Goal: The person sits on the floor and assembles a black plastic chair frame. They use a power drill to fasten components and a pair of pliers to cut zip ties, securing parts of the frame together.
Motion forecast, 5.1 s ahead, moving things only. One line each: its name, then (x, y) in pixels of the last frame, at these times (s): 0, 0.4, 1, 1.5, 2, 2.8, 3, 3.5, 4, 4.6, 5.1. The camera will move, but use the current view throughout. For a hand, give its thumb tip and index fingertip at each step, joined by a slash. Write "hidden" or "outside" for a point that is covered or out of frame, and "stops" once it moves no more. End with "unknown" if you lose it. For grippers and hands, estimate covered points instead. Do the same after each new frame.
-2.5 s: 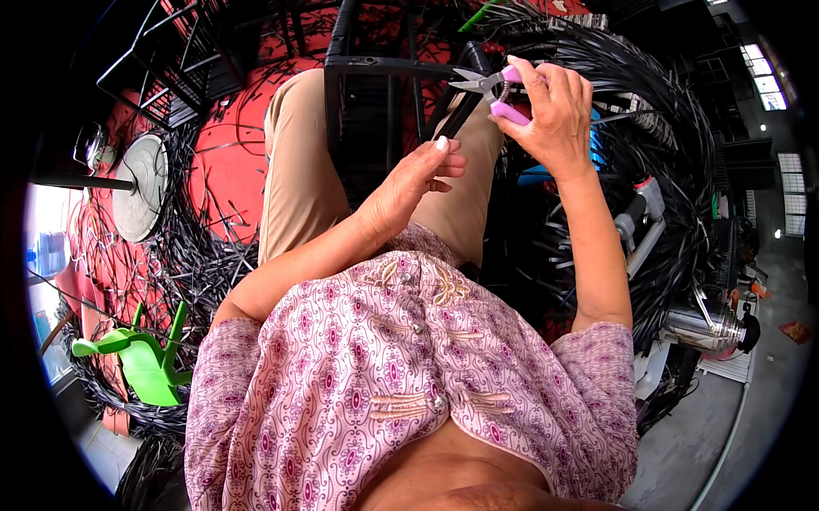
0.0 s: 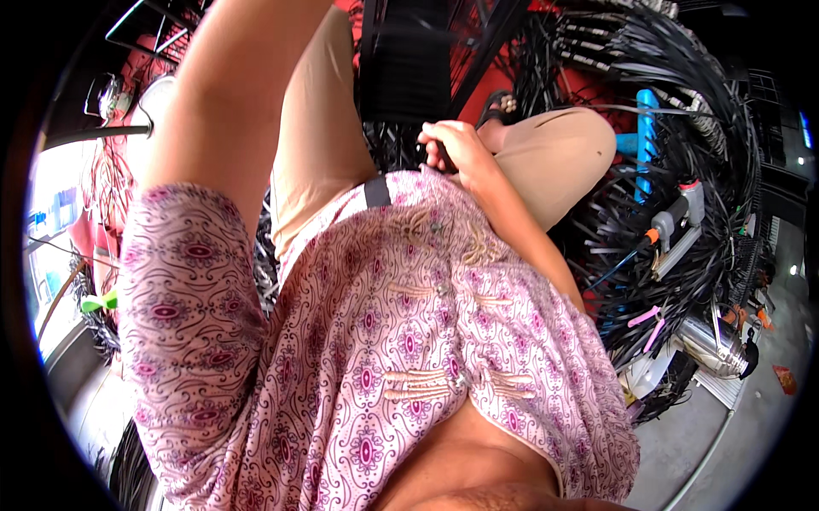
black chair frame: (420, 64) (432, 60) (421, 70) (426, 68) (427, 64) (430, 53) (439, 21) outside (430, 77) (422, 78) (427, 62)
black plastic strip: (442, 153) (490, 99) (506, 92) (511, 67) (478, 70) (469, 48) (469, 53) (462, 56) (505, 84) (485, 79) (470, 75)
left hand: outside (512, 37)/(483, 8) (461, 121)/(463, 86) (472, 113)/(458, 85) (474, 112)/(463, 89) (470, 113)/(480, 80) (463, 117)/(483, 89) (463, 115)/(474, 94) (475, 114)/(457, 102) (509, 58)/(475, 94) (459, 102)/(470, 83)
right hand: (426, 125)/(423, 142) (496, 103)/(488, 118) (509, 90)/(494, 81) (508, 43)/(494, 38) (481, 14)/(473, 17) (458, 19)/(456, 26) (465, 19)/(462, 28) (463, 18)/(459, 24) (509, 101)/(527, 87) (466, 96)/(475, 93) (465, 71)/(469, 70)

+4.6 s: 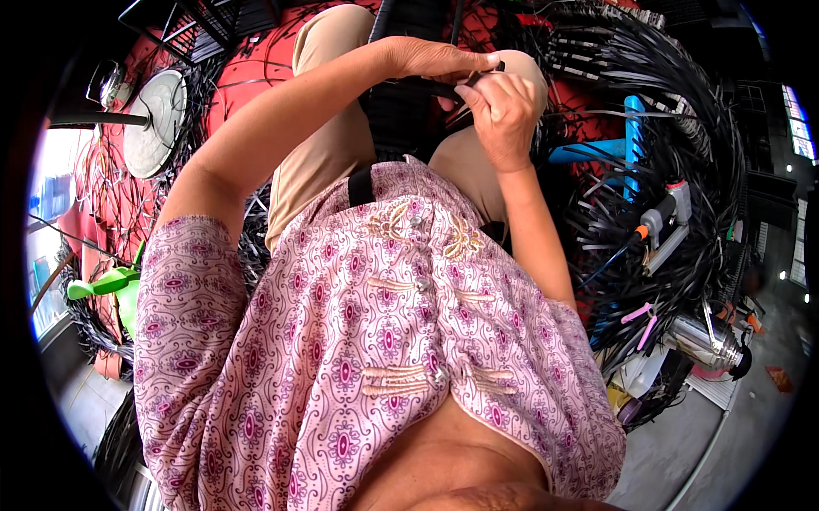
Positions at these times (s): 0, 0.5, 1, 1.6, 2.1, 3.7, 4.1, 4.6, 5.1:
grey pneumatic staple gun: (667, 220) (667, 220) (667, 220) (667, 220) (667, 220) (667, 220) (678, 224) (673, 214) (699, 231)
black chair frame: (416, 77) (427, 58) (431, 61) (415, 91) (409, 86) (455, 21) (506, 30) (474, 28) (448, 16)
black plastic strip: (476, 77) (462, 74) (470, 69) (480, 99) (470, 94) outside outside outside outside
left hand: (500, 57)/(466, 93) (451, 98)/(462, 80) (458, 104)/(460, 83) (484, 93)/(453, 98) (480, 92)/(452, 102) outside outside outside outside
right hand: (458, 93)/(467, 90) (458, 71)/(461, 71) (468, 51)/(477, 41) (464, 127)/(477, 110) (450, 109)/(453, 102) outside (679, 185)/(698, 199) (650, 206)/(670, 226) (683, 231)/(707, 236)

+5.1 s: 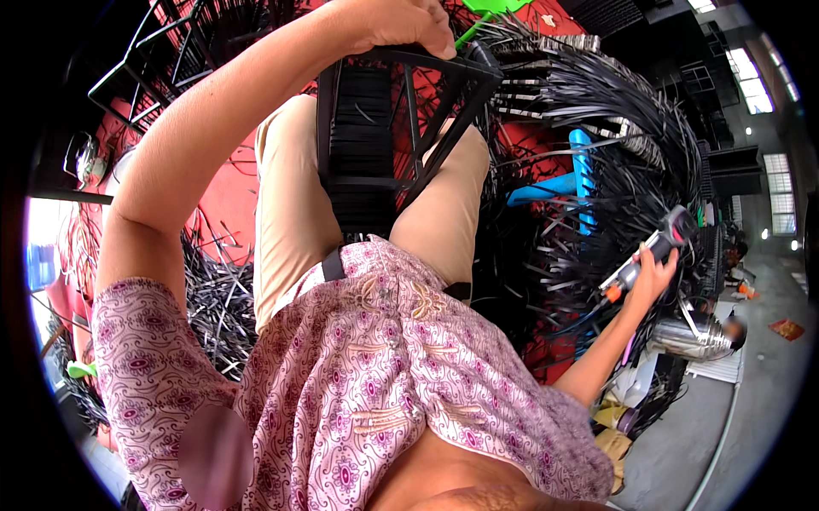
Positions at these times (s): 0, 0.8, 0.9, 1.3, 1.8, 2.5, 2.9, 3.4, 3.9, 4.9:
pink-handled snips: (632, 345) (632, 345) (632, 345) (632, 345) (632, 345) (632, 345) (623, 336) (624, 353) (646, 245) (495, 97)
grey pneumatic staple gun: (659, 245) (463, 173) (461, 168) (457, 163) (527, 164) (633, 217) (626, 217) stops
black chair frame: (384, 121) (369, 125) (364, 125) (369, 121) (394, 124) (443, 140) (434, 142) (401, 133) stops
black plastic strip: (442, 61) (450, 65) (448, 64) (447, 64) hidden hidden hidden hidden hidden (420, 113)
left hand: (443, 55)/(447, 54) (444, 57)/(448, 55) (444, 57)/(447, 55) (446, 56)/(448, 54) (431, 55)/(434, 55) (416, 41)/(412, 44) (416, 37)/(413, 39) (413, 105)/(425, 96) (497, 201)/(505, 169) (441, 164)/(447, 152)
right hand: (644, 249)/(670, 245) (462, 207)/(501, 154) (459, 207)/(501, 152) (450, 207)/(495, 150) (486, 201)/(521, 167) (604, 205)/(622, 209) (617, 317)/(624, 322) (619, 332)/(626, 334) (632, 275)/(643, 258) (494, 115)/(514, 56)

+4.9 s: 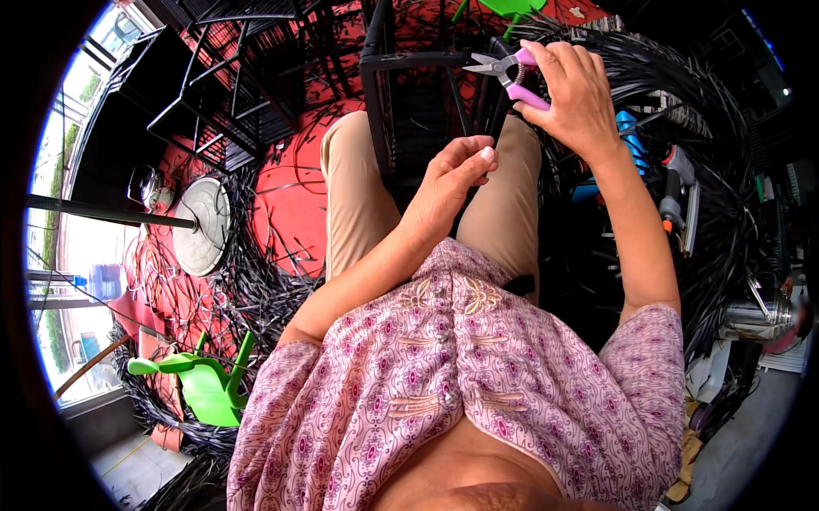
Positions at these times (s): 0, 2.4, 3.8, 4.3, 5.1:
pink-handled snips: (509, 73) (693, 282) stops
black chair frame: (422, 115) (425, 147) (438, 150) (442, 149) (439, 156)
black plastic strip: hidden (440, 241) (502, 91) (480, 80) (471, 90)
left hand: (487, 150)/(493, 142) outside (473, 126)/(454, 107) (478, 125)/(454, 105) (471, 123)/(461, 100)
right hand: (529, 101)/(528, 41) (444, 217)/(433, 222) (500, 87)/(484, 81) (473, 36)/(460, 41) (445, 49)/(439, 54)

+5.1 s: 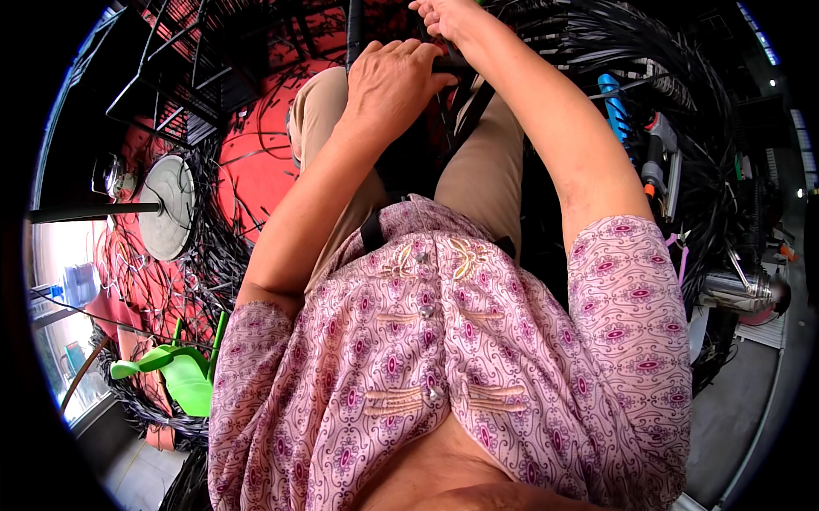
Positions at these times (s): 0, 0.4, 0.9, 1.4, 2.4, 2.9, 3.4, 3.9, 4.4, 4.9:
black plastic strip: (444, 45) (430, 33) (481, 54) (481, 77) (443, 43) (440, 38) (467, 66) (453, 69) (441, 45) (443, 53)
left hand: (449, 76)/(438, 51) (442, 75)/(454, 52) (462, 72)/(450, 64) (484, 65)/(452, 79) (440, 46)/(438, 31) (447, 74)/(444, 54) (457, 76)/(438, 69) (471, 50)/(452, 71) (467, 18)/(461, 60) (441, 71)/(442, 49)
right hand: (417, 3)/(411, 8) (406, 13)/(407, 16) (493, 48)/(515, 25) (452, 119)/(465, 95) (433, 37)/(441, 43) (422, 31)/(423, 25) (471, 84)/(484, 58) (447, 94)/(445, 91) (432, 57)/(447, 57) (436, 46)/(437, 45)

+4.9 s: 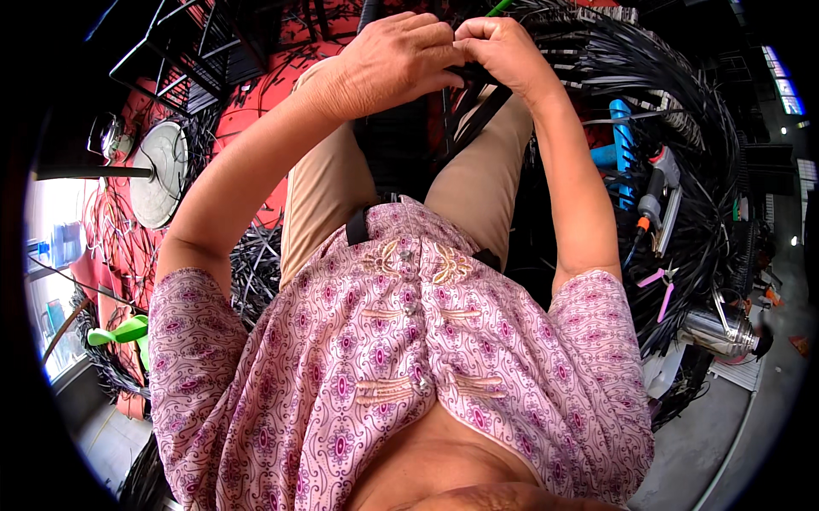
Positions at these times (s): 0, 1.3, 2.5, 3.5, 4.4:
grey pneumatic staple gun: (662, 189) (662, 189) (662, 182) (493, 185) (463, 171)
black plastic strip: (461, 57) (485, 78) (456, 72) stops
left hand: (455, 77)/(460, 55) (470, 67)/(426, 80) (464, 65)/(428, 60) (467, 65)/(436, 62) (466, 61)/(438, 58)
right hand: (454, 49)/(455, 48) (498, 88)/(514, 73) (647, 186)/(674, 184) (490, 215)/(522, 166) (482, 188)/(493, 154)

